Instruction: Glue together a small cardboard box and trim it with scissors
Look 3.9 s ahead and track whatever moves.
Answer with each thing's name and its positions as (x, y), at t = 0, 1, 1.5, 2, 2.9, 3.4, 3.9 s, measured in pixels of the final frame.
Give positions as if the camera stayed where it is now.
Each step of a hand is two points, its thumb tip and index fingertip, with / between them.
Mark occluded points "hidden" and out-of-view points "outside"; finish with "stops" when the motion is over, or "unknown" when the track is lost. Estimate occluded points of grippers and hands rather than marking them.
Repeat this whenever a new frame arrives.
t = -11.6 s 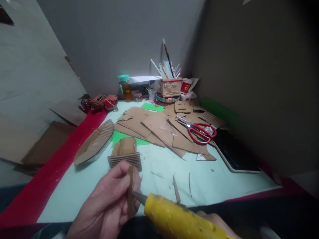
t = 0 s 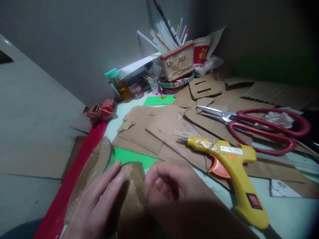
small cardboard box: (131, 202) hidden hidden (131, 206) (124, 228) (128, 220) (127, 221)
narrow cardboard strip: (140, 185) hidden hidden (142, 185) (143, 201) (144, 196) (144, 192)

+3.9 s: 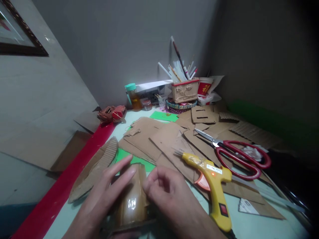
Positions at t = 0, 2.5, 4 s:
small cardboard box: (131, 200) (114, 199) outside
narrow cardboard strip: (144, 186) (132, 183) hidden
left hand: (137, 213)/(135, 171) (126, 226)/(114, 164) unknown

